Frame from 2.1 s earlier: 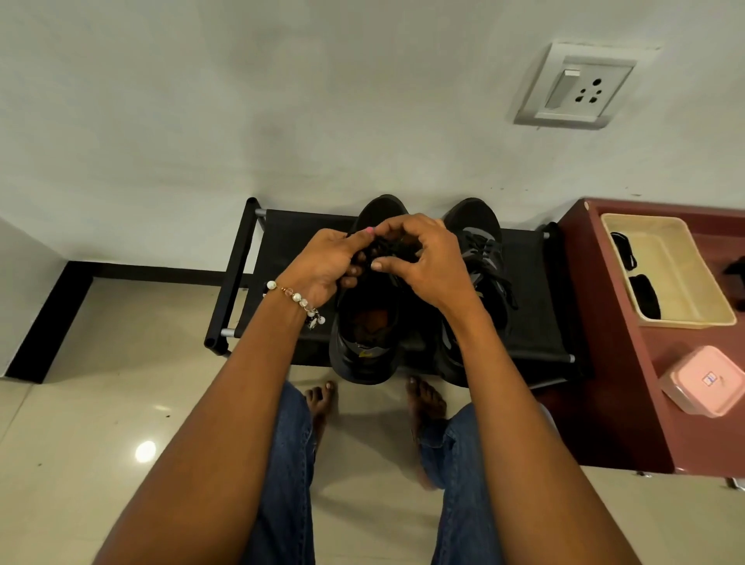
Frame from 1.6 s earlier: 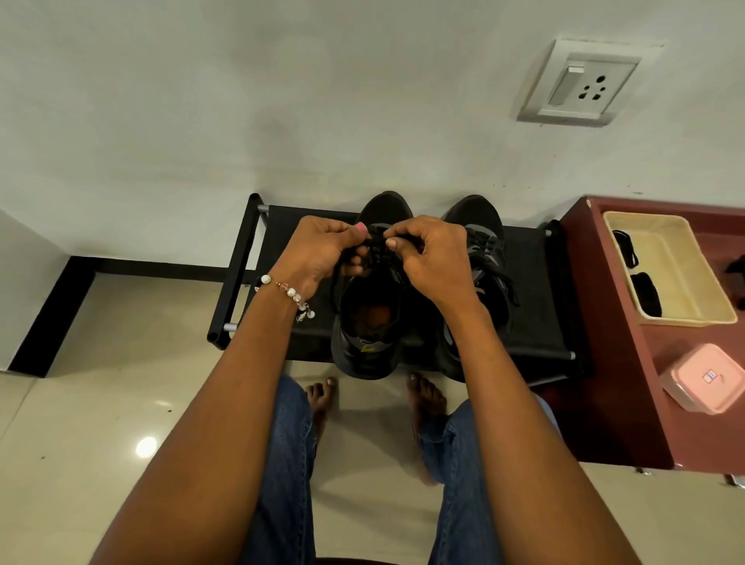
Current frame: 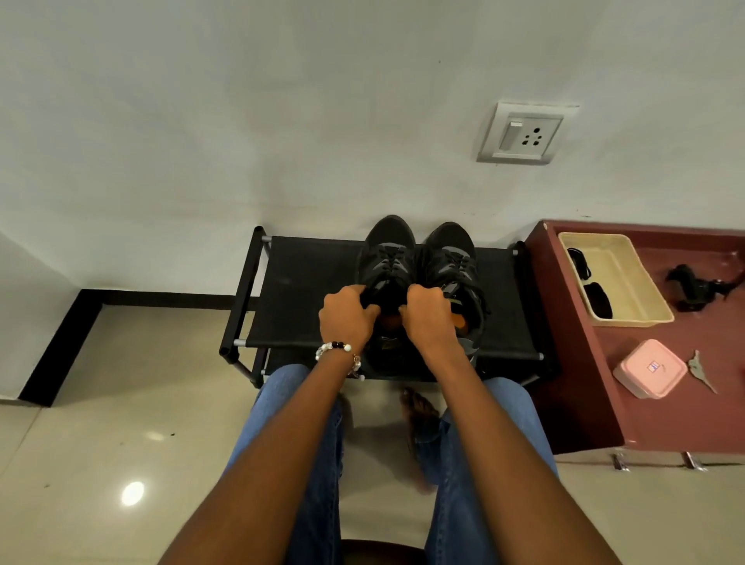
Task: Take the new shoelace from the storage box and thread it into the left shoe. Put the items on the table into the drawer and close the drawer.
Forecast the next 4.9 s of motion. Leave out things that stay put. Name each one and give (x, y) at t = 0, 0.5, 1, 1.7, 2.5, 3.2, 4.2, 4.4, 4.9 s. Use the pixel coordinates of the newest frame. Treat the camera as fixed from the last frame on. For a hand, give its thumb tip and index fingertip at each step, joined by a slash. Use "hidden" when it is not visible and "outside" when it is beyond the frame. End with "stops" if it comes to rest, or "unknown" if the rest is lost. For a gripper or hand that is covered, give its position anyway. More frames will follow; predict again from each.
red-brown drawer: (681, 459) (681, 459) (681, 459) (704, 461) (725, 533) (739, 551) stops
pink lidded box: (652, 368) (652, 368) (652, 368) (652, 368) (652, 368) (658, 369) outside (705, 504) (635, 475)
pink and black highlighter: hidden outside outside outside outside outside outside (724, 563) (681, 557)
left hand: (373, 303)/(369, 290) (396, 286)/(399, 284) (642, 373)/(664, 375) (701, 456)/(731, 437) outside (726, 412)/(726, 398) outside (712, 542)/(715, 484) (641, 502)/(649, 459)
right hand: (409, 302)/(414, 302) (443, 299)/(441, 291) (688, 382)/(680, 378) (689, 462)/(699, 455) outside outside outside outside unknown

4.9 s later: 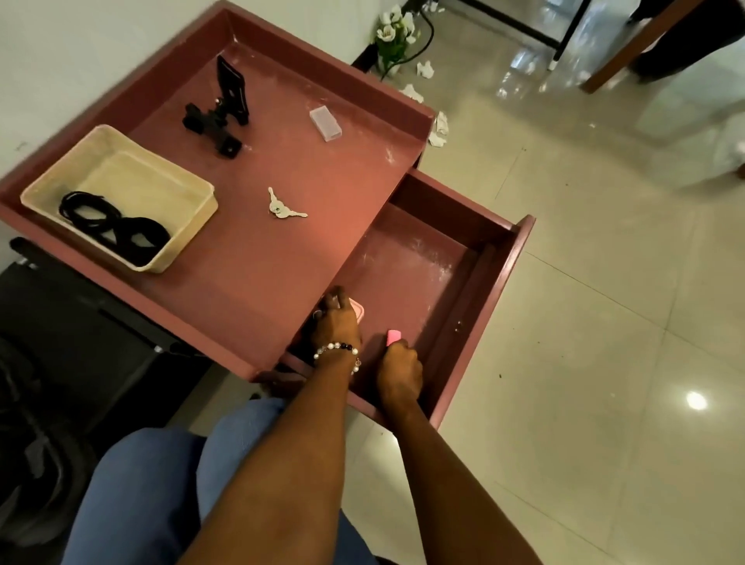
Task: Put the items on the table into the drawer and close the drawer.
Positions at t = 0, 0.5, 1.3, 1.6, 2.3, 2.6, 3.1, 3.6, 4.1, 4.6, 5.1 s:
pink lidded box: (347, 312) (333, 324) stops
pink and black highlighter: (399, 341) (388, 357) stops
black clip mount: (218, 112) (218, 112) (221, 110) (233, 110) (406, 257) (378, 260) (372, 260) (359, 270) stops
small clear plastic case: (326, 122) (326, 122) (316, 121) (325, 128) (436, 277) (417, 297) (411, 305) stops
silver keys: (282, 207) (282, 207) (282, 207) (282, 207) (282, 207) (282, 207) (282, 207) (282, 207) (274, 202) (384, 204) (431, 253)
left hand: (361, 329)/(343, 291) (387, 294)/(373, 285) (248, 155)/(202, 116) (262, 153)/(234, 121) (414, 295)/(393, 254) (388, 291)/(366, 260) (383, 294)/(358, 257) (343, 233)/(347, 232) (233, 219)/(238, 219) (302, 218)/(311, 212) (390, 260)/(401, 255)

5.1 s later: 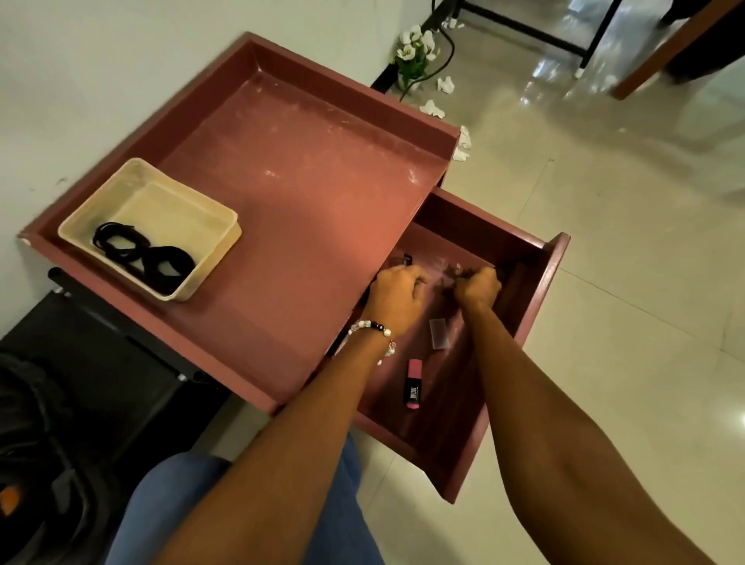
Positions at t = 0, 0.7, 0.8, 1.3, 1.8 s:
red-brown drawer: (445, 332) (437, 327) (437, 327) (412, 301) (383, 290)
silver keys: (456, 275) (457, 298) (457, 298) (457, 298) hidden
left hand: (415, 285)/(426, 279) (490, 383)/(456, 328) (500, 403)/(448, 328) (444, 377)/(373, 300) (349, 346)/(306, 314)
right hand: (463, 277)/(464, 273) (522, 313)/(532, 295) (515, 329)/(524, 314) (451, 307)/(455, 292) (349, 266)/(376, 255)

